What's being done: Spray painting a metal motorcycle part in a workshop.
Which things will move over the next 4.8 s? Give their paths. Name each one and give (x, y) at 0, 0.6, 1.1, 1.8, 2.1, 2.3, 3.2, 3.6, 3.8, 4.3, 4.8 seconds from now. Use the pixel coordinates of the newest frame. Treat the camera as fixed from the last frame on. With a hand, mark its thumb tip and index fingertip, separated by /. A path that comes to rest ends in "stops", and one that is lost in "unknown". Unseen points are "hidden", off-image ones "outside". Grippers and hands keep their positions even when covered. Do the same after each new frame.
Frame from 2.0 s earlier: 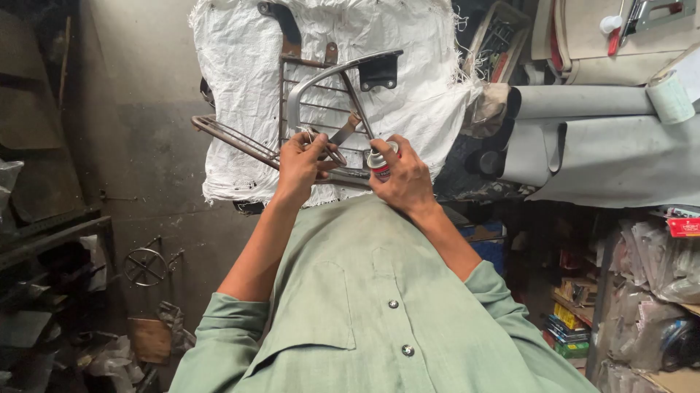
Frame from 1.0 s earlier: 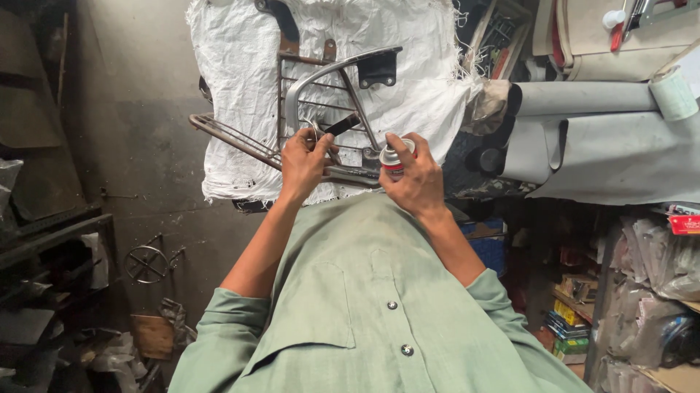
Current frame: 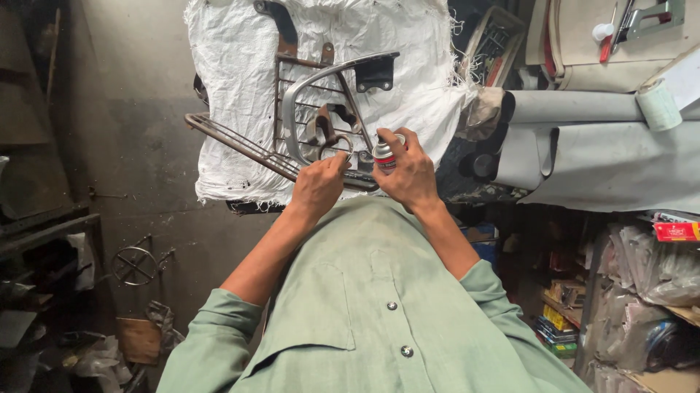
red and white spray paint can: (386, 158) (460, 184) (440, 211) (451, 207) (454, 194) (442, 203) (368, 146) (371, 148) (384, 152) (413, 156) (395, 162)
small metal bracket with chrome ring: (330, 131) (328, 136) (332, 158) (319, 161) (304, 155) (308, 155) (315, 128) (316, 126) (316, 128) (322, 128) (322, 113)
left hand: (347, 165)/(343, 160) (326, 164)/(323, 154) (321, 167)/(322, 160) (283, 158)/(296, 162) (266, 151)/(279, 154) (270, 149)/(280, 154) (280, 123)/(290, 129) (278, 120)/(289, 127) (276, 119)/(288, 125) (286, 113)/(297, 125) (343, 133)/(320, 150)
right hand: (377, 165)/(381, 129) (454, 172)/(438, 119) (465, 173)/(440, 123) (453, 196)/(427, 149) (440, 194)/(430, 156) (436, 182)/(432, 146) (359, 157)/(356, 113) (362, 160)/(360, 117) (373, 163)/(373, 124) (398, 164)/(411, 122) (383, 171)/(389, 130)

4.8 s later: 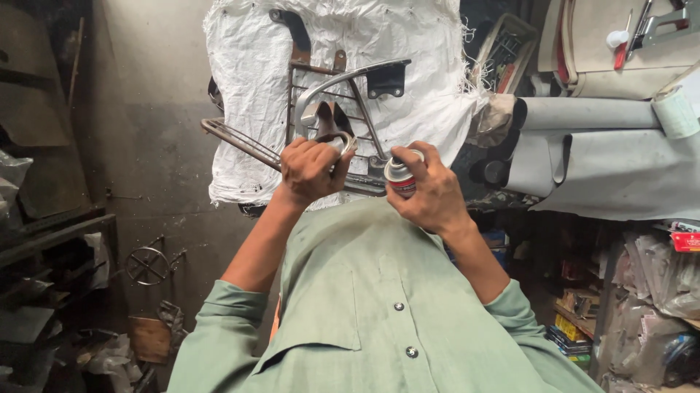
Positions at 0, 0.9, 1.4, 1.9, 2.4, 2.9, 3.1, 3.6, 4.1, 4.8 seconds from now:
red and white spray paint can: (401, 178) (389, 172) (391, 161) (390, 177) (396, 179) (429, 180) (444, 185) (456, 190) (478, 207) (477, 225)
small metal bracket with chrome ring: (331, 130) (333, 128) (334, 128) (334, 126) (332, 122) (323, 121) (322, 122) (340, 128) (391, 162) (386, 179)
left hand: (352, 149)/(329, 165) (354, 152)/(332, 165) (352, 149)/(331, 160) (344, 141)/(325, 156) (336, 121)/(325, 138) (301, 108)/(302, 134) (287, 102)/(303, 122) (307, 101)/(315, 127) (381, 149)/(375, 168) (370, 177)/(368, 194)
right hand: (390, 186)/(396, 147) (378, 182)/(382, 141) (380, 170)/(385, 129) (380, 185)/(383, 147) (386, 188)/(387, 150) (413, 182)/(432, 143) (425, 184)/(454, 145) (436, 186)/(469, 151) (457, 204)/(491, 173) (458, 227)/(478, 193)

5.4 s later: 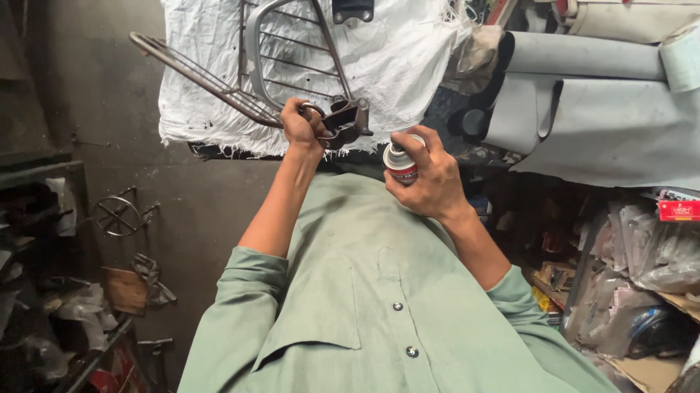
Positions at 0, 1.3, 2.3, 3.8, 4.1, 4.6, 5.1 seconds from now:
red and white spray paint can: (401, 165) (411, 154) (413, 164) (413, 145) (408, 142) (419, 148) (426, 147)
small metal bracket with chrome ring: (334, 121) (340, 124) (343, 118) (344, 109) (344, 108) (345, 106) (337, 92)
left hand: (300, 98)/(302, 119) (304, 93)/(298, 117) (307, 88)/(299, 113) (314, 84)/(311, 106) (312, 82)/(312, 103) (326, 80)/(316, 98) (340, 73)/(329, 83)
right hand: (387, 173)/(396, 133) (397, 161)/(404, 121) (400, 171)/(409, 134) (400, 154)/(409, 116) (396, 149)/(404, 111) (404, 154)/(418, 115) (408, 148)/(427, 107)

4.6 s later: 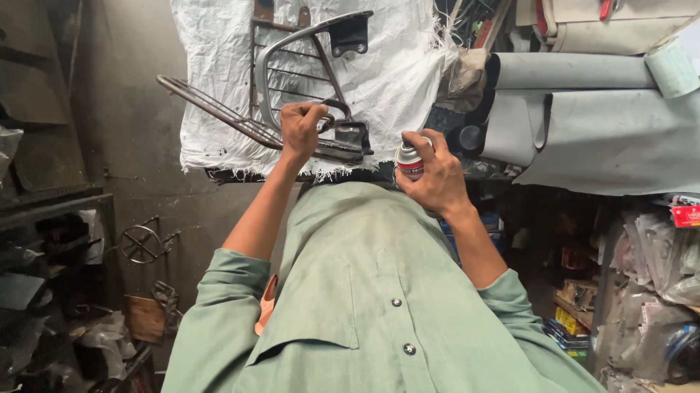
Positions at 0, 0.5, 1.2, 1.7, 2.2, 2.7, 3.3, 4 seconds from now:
red and white spray paint can: (411, 164) (418, 163) (415, 165) (396, 154) (376, 146) (373, 144) (353, 128) (352, 126)
small metal bracket with chrome ring: (341, 129) (332, 117) (318, 115) (310, 97) (284, 90) (284, 86) (309, 83) (308, 81)
left hand: (322, 106)/(314, 124) (334, 99)/(326, 109) (306, 110)/(317, 106) (309, 122)/(323, 105) (282, 92)/(289, 70) (268, 65)/(267, 64) (298, 67)/(299, 62) (299, 68)/(299, 61)
right hand: (398, 170)/(407, 133) (402, 164)/(416, 124) (399, 160)/(417, 121) (382, 159)/(397, 119) (367, 153)/(375, 111) (361, 151)/(368, 110) (345, 136)/(346, 95) (343, 138)/(344, 96)

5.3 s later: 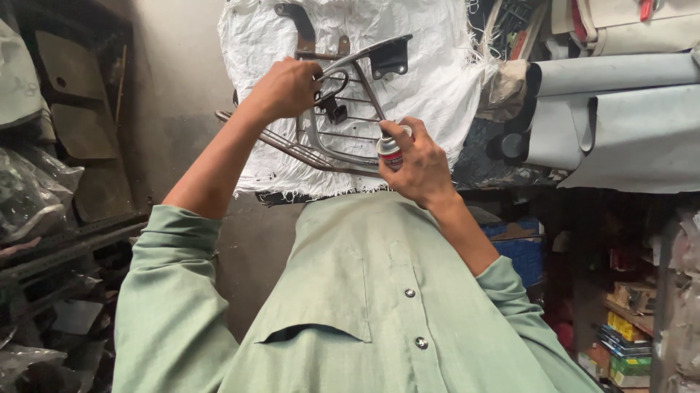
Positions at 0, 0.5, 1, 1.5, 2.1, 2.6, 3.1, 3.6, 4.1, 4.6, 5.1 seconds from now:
red and white spray paint can: (392, 154) (377, 145) (371, 145) (373, 153) (378, 162) (372, 158) (381, 155) (379, 155) (377, 160) (374, 160) (371, 160)
small metal bracket with chrome ring: (329, 96) (331, 98) (326, 99) (324, 100) (331, 115) (331, 117) (325, 120) (324, 126) (326, 126) (320, 123) (318, 124)
left hand: (319, 85)/(313, 83) (318, 100)/(309, 97) (314, 101)/(305, 103) (312, 104)/(312, 107) (322, 120)/(313, 122) (324, 125)/(314, 123) (320, 127)/(310, 127) (316, 130)/(306, 128) (316, 128)/(306, 128) (315, 126)/(304, 127) (309, 126)/(303, 129)
right hand: (382, 159)/(384, 120) (369, 151)/(367, 111) (365, 155)/(359, 115) (366, 162)/(361, 122) (369, 170)/(368, 131) (364, 165)/(361, 128) (373, 161)/(373, 123) (371, 161)/(370, 124) (368, 166)/(367, 129) (364, 165)/(363, 129) (362, 166)/(359, 128)

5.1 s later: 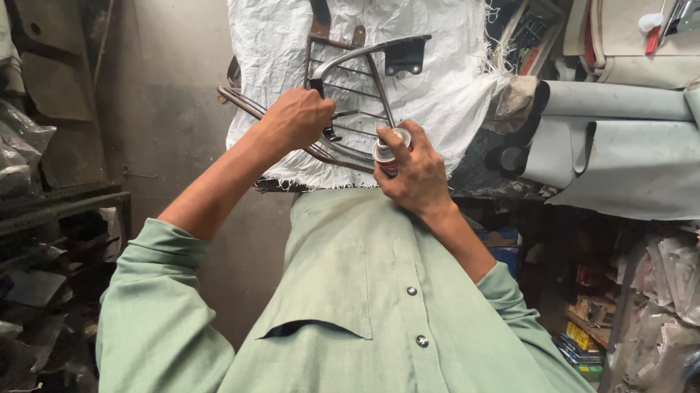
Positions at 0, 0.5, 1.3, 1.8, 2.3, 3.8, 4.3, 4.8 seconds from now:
red and white spray paint can: (388, 158) (397, 163) (415, 159) (446, 161) (464, 160) (457, 169) stops
small metal bracket with chrome ring: (331, 115) (341, 97) (335, 87) (331, 81) (351, 88) (340, 117) (352, 125) (358, 124)
left hand: (322, 115)/(315, 118) (315, 110)/(318, 100) (319, 110)/(335, 96) (316, 81)/(312, 74) (346, 100)/(353, 83) (334, 122)/(336, 111) (340, 129)/(340, 129) (357, 111)/(357, 115)
right hand: (376, 164)/(381, 125) (384, 172)/(387, 131) (400, 167)/(410, 126) (428, 166)/(446, 124) (445, 163)/(466, 121) (440, 174)/(454, 133) stops

